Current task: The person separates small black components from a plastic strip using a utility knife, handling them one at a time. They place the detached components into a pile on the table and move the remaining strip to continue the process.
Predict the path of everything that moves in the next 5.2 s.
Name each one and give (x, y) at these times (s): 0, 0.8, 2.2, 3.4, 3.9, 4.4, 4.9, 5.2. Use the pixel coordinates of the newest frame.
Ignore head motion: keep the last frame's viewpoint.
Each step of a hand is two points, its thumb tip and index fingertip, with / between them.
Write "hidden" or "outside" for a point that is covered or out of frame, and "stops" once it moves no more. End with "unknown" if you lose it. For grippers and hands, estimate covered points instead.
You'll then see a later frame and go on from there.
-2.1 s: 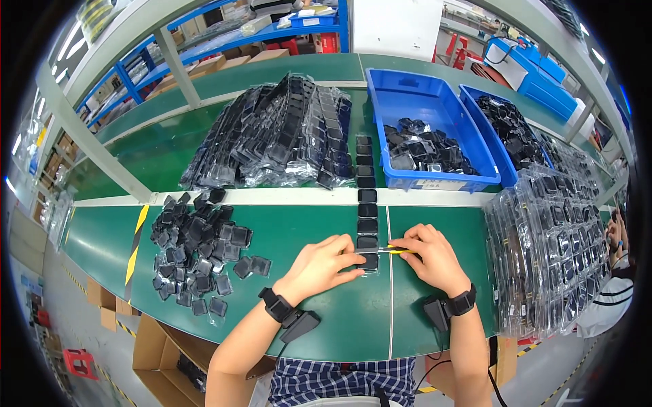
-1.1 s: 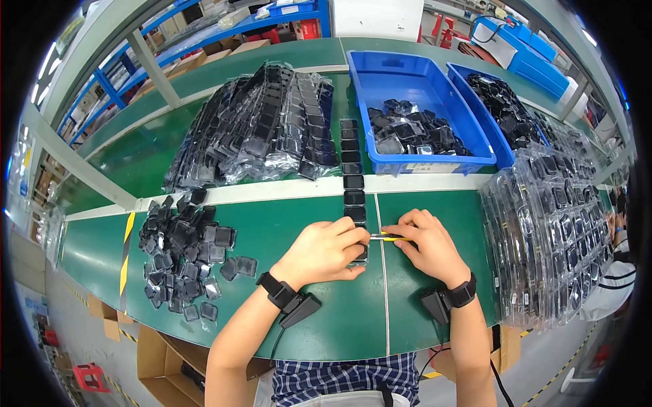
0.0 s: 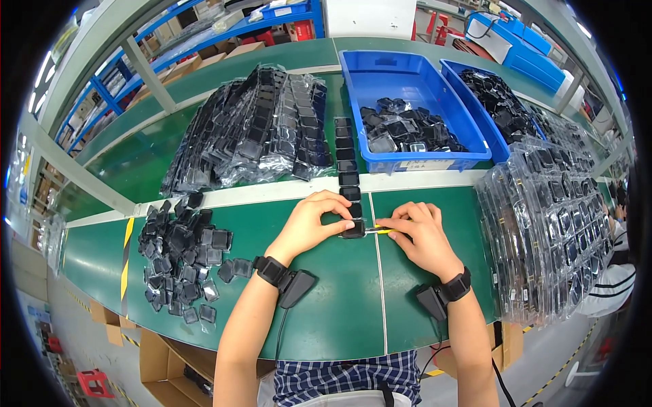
yellow utility knife: (379, 230) (402, 222) (376, 227) (379, 227) (396, 227) (386, 213) (381, 229) (377, 228)
plastic strip of black components: (347, 173) (348, 178) (350, 181) (348, 185) (351, 185) (351, 186) (351, 190) (353, 191)
small black square component: (352, 229) (330, 221) hidden hidden hidden hidden hidden hidden
left hand: (351, 226)/(348, 219) (332, 223)/(327, 215) (355, 227)/(351, 222) (350, 228)/(344, 221) (348, 223)/(342, 217) (344, 235)/(351, 222) (351, 230)/(346, 221) (356, 226)/(350, 219)
right hand: (393, 236)/(380, 223) (412, 224)/(399, 217) (391, 228)/(377, 219) (393, 230)/(378, 222) (410, 228)/(396, 221) (403, 220)/(390, 208) (397, 231)/(381, 223) (393, 228)/(377, 221)

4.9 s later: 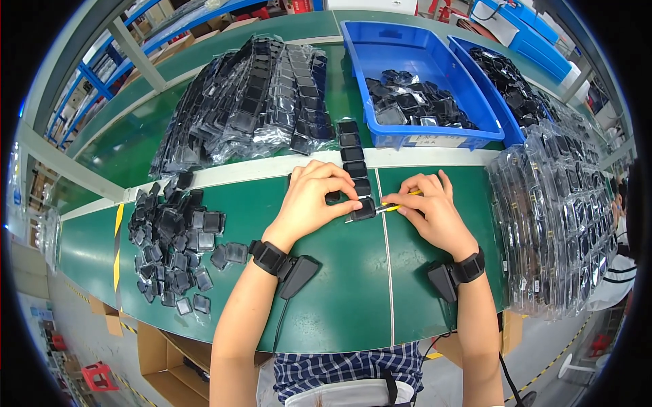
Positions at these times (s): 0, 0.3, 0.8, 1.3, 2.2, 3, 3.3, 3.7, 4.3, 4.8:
yellow utility knife: (387, 209) (382, 207) (414, 193) (390, 206) (387, 200) (394, 191) (393, 208) (390, 207) (416, 197) (390, 210)
plastic strip of black components: (354, 166) (357, 167) (360, 170) (361, 169) (360, 172) (358, 171) (360, 177) (368, 183) (358, 182) (365, 186)
small black square component: (363, 210) (364, 209) (333, 194) hidden hidden hidden hidden hidden hidden hidden
small black square component: hidden hidden hidden hidden hidden hidden (366, 209) (368, 213) (327, 194) hidden
left hand: (355, 209)/(350, 199) (360, 205)/(354, 197) (333, 188)/(328, 180) (356, 218)/(358, 205) (360, 201)/(354, 196) (351, 219)/(355, 207) (358, 209)/(355, 198) (366, 207)/(358, 201) (323, 187)/(319, 184) (357, 229)/(359, 215)
right hand: (404, 210)/(387, 202) (399, 207)/(383, 200) (430, 202)/(418, 190) (408, 209)/(394, 196) (402, 201)/(386, 192) (409, 198)/(395, 187) (410, 209)/(395, 201) (405, 210)/(389, 202) (429, 207)/(417, 191) (408, 212)/(393, 199)

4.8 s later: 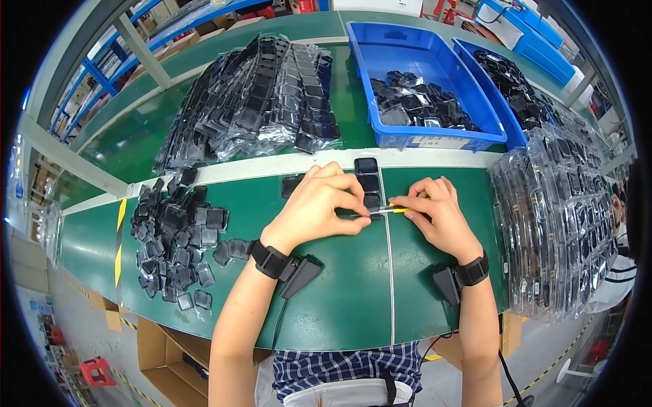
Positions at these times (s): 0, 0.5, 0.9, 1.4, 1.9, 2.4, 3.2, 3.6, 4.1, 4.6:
yellow utility knife: (393, 210) (390, 216) (387, 215) (390, 222) (387, 227) (409, 243) (396, 223) (396, 223) (409, 226) (406, 201)
plastic strip of black components: (369, 185) (363, 195) (365, 198) (370, 202) (370, 209) (371, 211) (374, 206) (372, 208) (368, 209) (364, 207)
small black square component: hidden (365, 219) (363, 220) (365, 224) (365, 232) (364, 234) hidden hidden hidden hidden
left hand: (360, 228)/(362, 214) (359, 213)/(353, 205) (357, 215)/(353, 206) (357, 221)/(354, 214) (359, 229)/(356, 221) (356, 224)/(352, 217) (361, 239)/(365, 224) (365, 220)/(358, 212) (359, 217)/(354, 210) (353, 220)/(355, 206)
right hand: (411, 212)/(397, 199) (407, 219)/(391, 211) (402, 217)/(386, 210) (406, 227)/(388, 217) (402, 231)/(386, 223) (424, 240)/(407, 232) (413, 231)/(397, 219) (412, 227)/(395, 218) (423, 224)/(408, 217) (420, 211)/(408, 195)

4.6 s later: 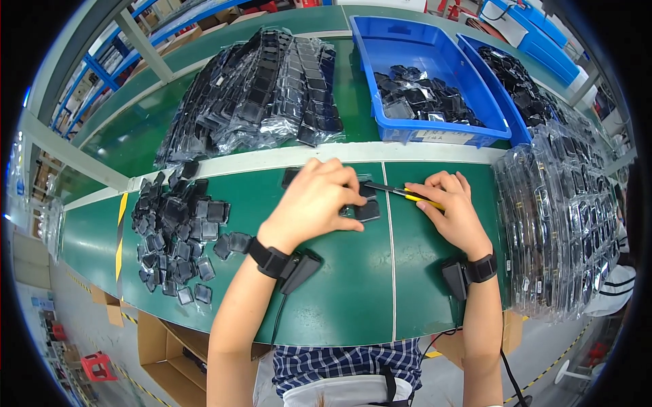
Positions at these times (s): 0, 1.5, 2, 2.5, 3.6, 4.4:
yellow utility knife: (409, 195) (438, 190) (444, 173) (428, 177) (380, 223) (372, 223)
left hand: (355, 214)/(357, 200) (368, 206)/(370, 190) (328, 182)/(323, 154) (324, 139)/(336, 117) (349, 225)/(353, 208) (353, 219)/(347, 209)
right hand: (423, 206)/(411, 190) (449, 200)/(437, 188) (456, 182)/(447, 166) (435, 186)/(427, 170) (395, 228)/(381, 216) (391, 224)/(374, 217)

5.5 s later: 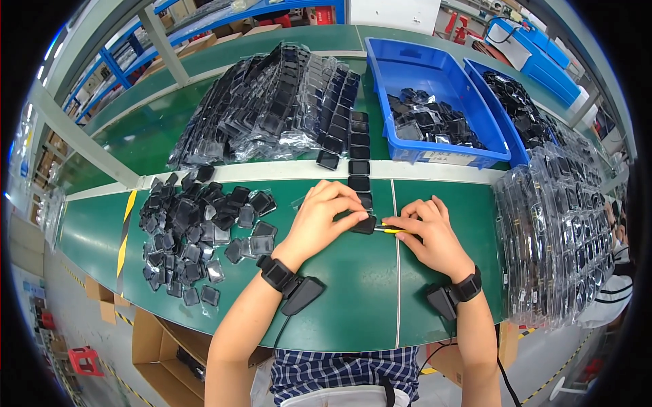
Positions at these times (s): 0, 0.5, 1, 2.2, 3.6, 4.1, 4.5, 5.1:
yellow utility knife: (386, 230) (379, 215) (409, 204) (388, 245) (392, 238) (414, 239) (404, 219) (399, 227)
plastic strip of black components: (360, 169) (361, 167) (361, 169) (374, 195) (371, 192) stops
left hand: (360, 221)/(360, 211) (362, 211)/(354, 206) (336, 203)/(330, 193) (365, 242)/(360, 234) (364, 231)/(360, 222) (361, 226)/(357, 218) (354, 240)/(360, 226) (369, 244)/(369, 231)
right hand: (400, 236)/(386, 224) (395, 217)/(380, 208) (423, 214)/(412, 201) (401, 251)/(386, 240) (408, 244)/(392, 232) (424, 240)/(410, 231) (418, 228)/(406, 214) (413, 232)/(400, 220)

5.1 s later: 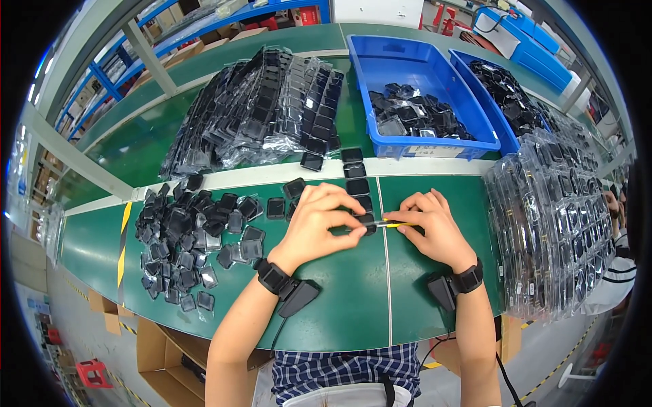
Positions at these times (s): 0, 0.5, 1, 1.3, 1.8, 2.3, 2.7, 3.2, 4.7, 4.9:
yellow utility knife: (388, 224) (388, 225) (412, 220) (394, 211) (387, 223) (385, 224) (406, 230) (391, 211) (391, 217) (389, 223)
plastic strip of black components: (358, 187) (361, 190) (360, 191) (358, 193) (354, 191) (355, 196) (355, 198) (351, 199) (353, 213) (362, 215)
small black square component: hidden (363, 226) (353, 216) hidden hidden hidden hidden hidden hidden hidden
left hand: (358, 243)/(357, 230) (361, 222)/(352, 215) (346, 213)/(337, 207) (352, 231)/(352, 218) (361, 216)/(355, 211) (357, 220)/(349, 216) (355, 221)/(345, 217) (342, 224)/(337, 210) (340, 240)/(343, 223) (350, 253)/(356, 237)
right hand: (403, 228)/(389, 217) (400, 229)/(386, 221) (423, 224)/(409, 213) (408, 220)/(395, 206) (402, 226)/(386, 217) (399, 227)/(383, 218) (419, 231)/(404, 222) (407, 218)/(394, 204) (407, 225)/(394, 211) (403, 230)/(389, 215)

